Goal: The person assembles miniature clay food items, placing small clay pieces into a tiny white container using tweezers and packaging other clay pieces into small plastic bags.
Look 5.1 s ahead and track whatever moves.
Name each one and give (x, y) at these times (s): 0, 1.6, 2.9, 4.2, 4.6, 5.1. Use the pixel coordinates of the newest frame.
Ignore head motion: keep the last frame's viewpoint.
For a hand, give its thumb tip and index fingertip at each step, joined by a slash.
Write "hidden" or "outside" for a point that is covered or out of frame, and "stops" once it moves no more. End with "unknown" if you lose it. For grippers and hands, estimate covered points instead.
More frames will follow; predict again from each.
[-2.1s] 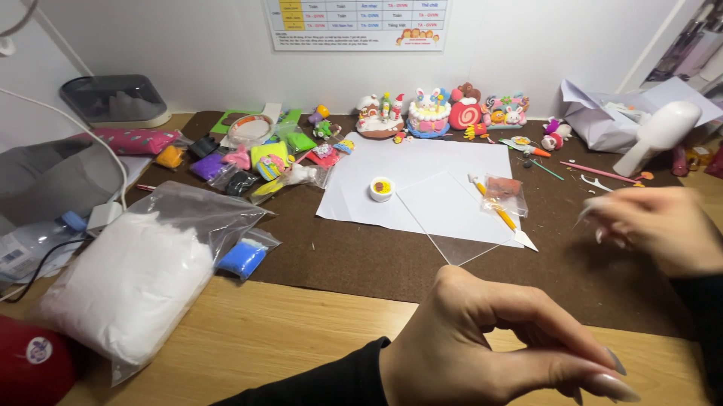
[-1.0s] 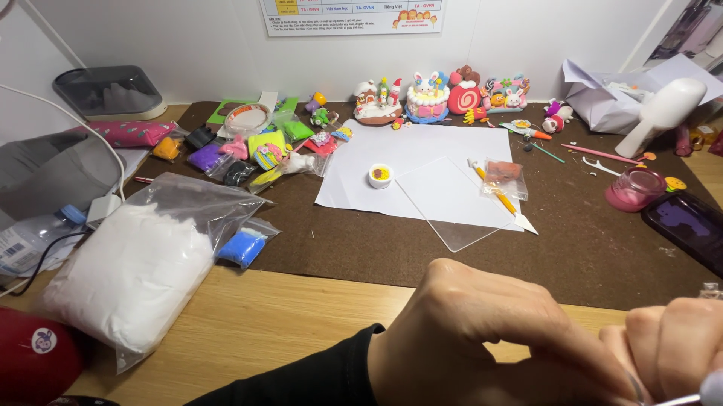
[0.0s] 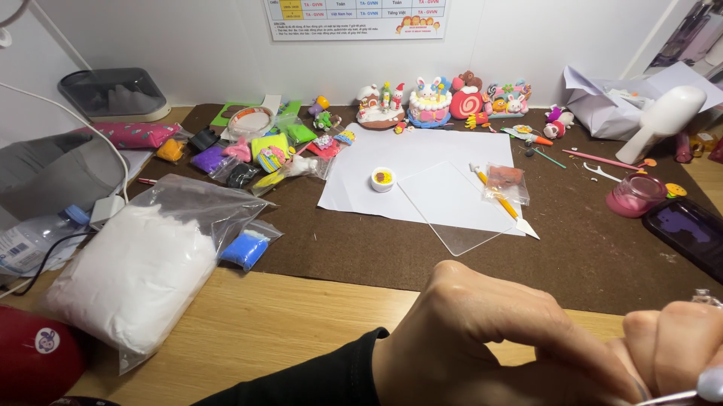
right hand: (708, 383)/(694, 402) (714, 385)/(693, 394) (695, 382)/outside (703, 378)/outside (698, 379)/outside (710, 391)/(692, 403)

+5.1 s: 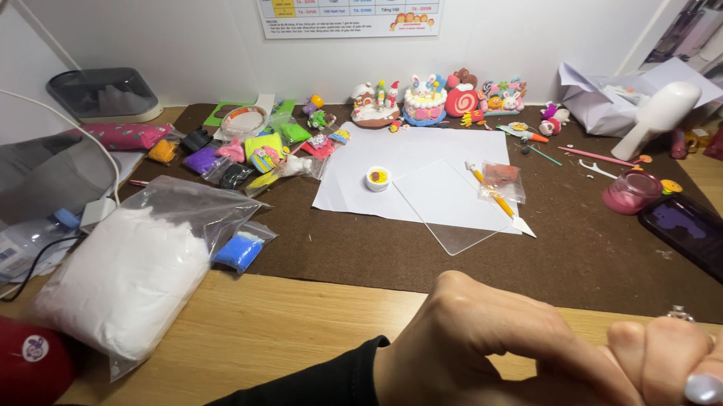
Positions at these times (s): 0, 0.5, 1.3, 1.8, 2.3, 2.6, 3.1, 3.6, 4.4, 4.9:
metal tweezers: hidden (660, 397) (658, 394) (618, 300) (601, 261) (578, 199) (582, 211) (586, 224) stops
small plastic bag of brown clay: (502, 178) (502, 178) (502, 178) (502, 178) (502, 178) (502, 178) (489, 171) (435, 185) (440, 224) (435, 231)
left hand: (614, 398)/(620, 397) (616, 397)/(619, 393) (619, 402)/(618, 383) (604, 387)/(615, 344) (526, 254)/(539, 258) (495, 239)/(490, 243) (485, 231)/(482, 238) (424, 183)/(437, 198) (427, 197)/(429, 221) (430, 208)/(435, 224)
right hand: (711, 392)/(692, 405) outside/(701, 384) outside/(699, 386) outside/(718, 367) (611, 240)/(619, 287) (578, 223)/(601, 227) (508, 194)/(515, 188) (440, 193)/(438, 192) (429, 202)/(428, 209) (428, 212)/(435, 221)

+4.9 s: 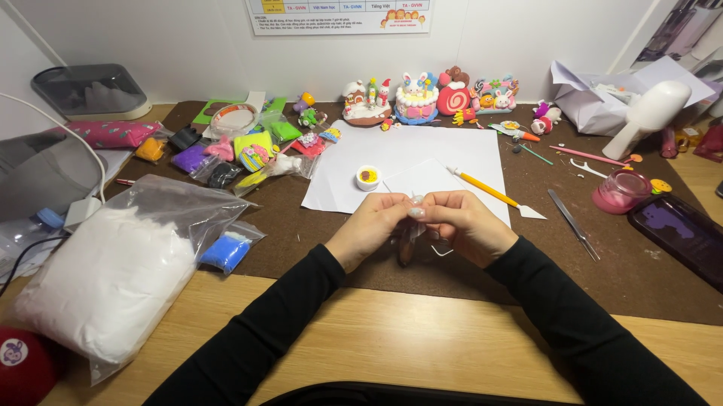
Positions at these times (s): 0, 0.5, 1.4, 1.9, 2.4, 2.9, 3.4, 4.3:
small plastic bag of brown clay: (408, 235) (409, 232) (412, 225) (406, 228) (394, 239) (404, 237) (410, 228) (408, 241)
left hand: (418, 208)/(423, 224) (416, 201)/(414, 222) (420, 197)/(418, 220) (423, 199)/(422, 222) (418, 205)/(417, 226) (423, 196)/(421, 217) (412, 198)/(398, 217) (405, 205)/(418, 193)
right hand: (416, 211)/(423, 220) (418, 211)/(413, 202) (413, 216)/(413, 229) (412, 223)/(411, 233) (415, 211)/(415, 227) (420, 204)/(421, 218) (429, 199)/(438, 212) (413, 220)/(420, 232)

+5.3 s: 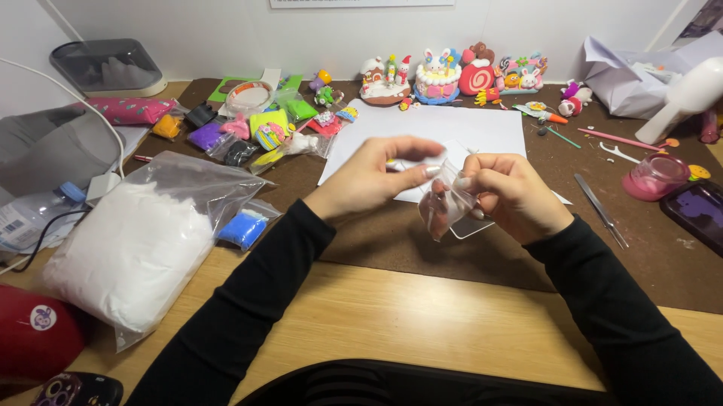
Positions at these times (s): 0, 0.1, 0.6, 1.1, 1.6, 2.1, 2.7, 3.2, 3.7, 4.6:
small plastic bag of brown clay: (443, 206) (444, 208) (424, 213) (424, 216) (424, 208) (422, 210) (420, 216) (422, 212) (415, 217) (423, 214)
left hand: (432, 170)/(445, 146) (444, 176)/(450, 163) (443, 170)/(443, 171) (438, 173)/(436, 175) (436, 165)/(433, 171) (432, 169)/(432, 173) (435, 179)/(434, 184) (445, 179)/(440, 183) (438, 181)/(435, 194) (435, 173)/(434, 186)
right hand: (461, 184)/(466, 195) (463, 184)/(467, 195) (443, 184)/(444, 189) (431, 191)/(431, 192) (456, 181)/(458, 189) (451, 185)/(453, 190) (436, 193)/(439, 196) (439, 189)/(443, 195) (436, 190)/(441, 197) (441, 185)/(444, 195)

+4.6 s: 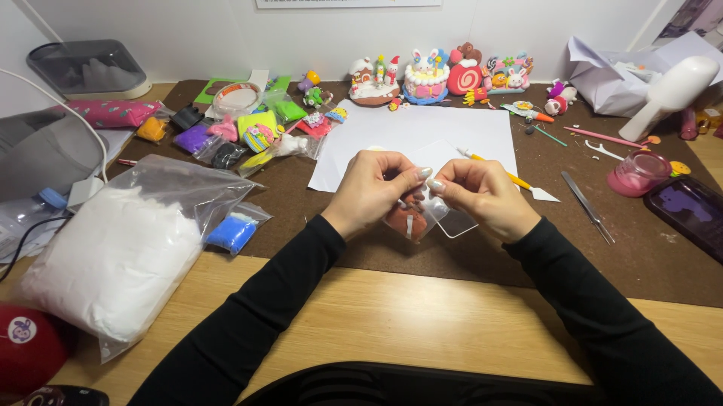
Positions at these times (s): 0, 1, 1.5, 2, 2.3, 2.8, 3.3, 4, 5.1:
metal tweezers: (587, 208) (587, 208) (587, 208) (597, 215) (588, 259) outside outside outside outside
small plastic bag of brown clay: (412, 214) (443, 150) (453, 149) stops
left hand: (423, 173)/(423, 186) (403, 146)/(401, 137) (459, 235)/(458, 230) (545, 381)/(523, 360) outside/(538, 400) outside outside outside outside
right hand: (429, 184)/(433, 194) (480, 150)/(479, 138) (546, 183)/(564, 182) (574, 211)/(591, 238) (643, 333)/(633, 376) outside outside outside outside

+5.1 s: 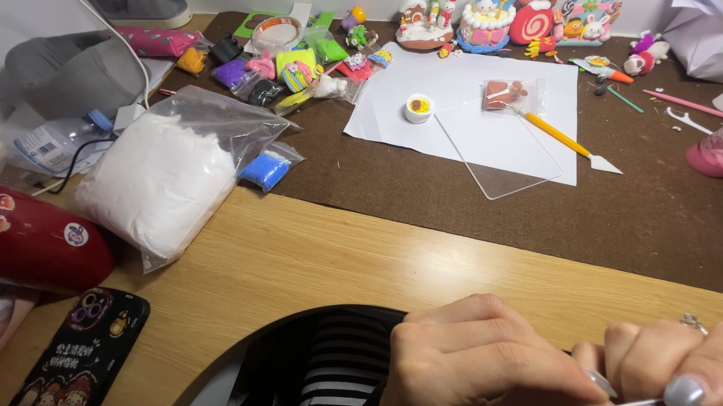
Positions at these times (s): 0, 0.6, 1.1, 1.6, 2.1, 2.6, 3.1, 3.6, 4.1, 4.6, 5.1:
left hand: (580, 382)/(600, 394) (575, 386)/(601, 396) (587, 382)/(604, 399) (579, 387)/(595, 387) (579, 389)/(596, 394) (579, 394)/(599, 396) (577, 393)/(599, 401) (574, 398)/(595, 395) (578, 396)/(597, 398) (576, 398)/(597, 400) (585, 385)/outside

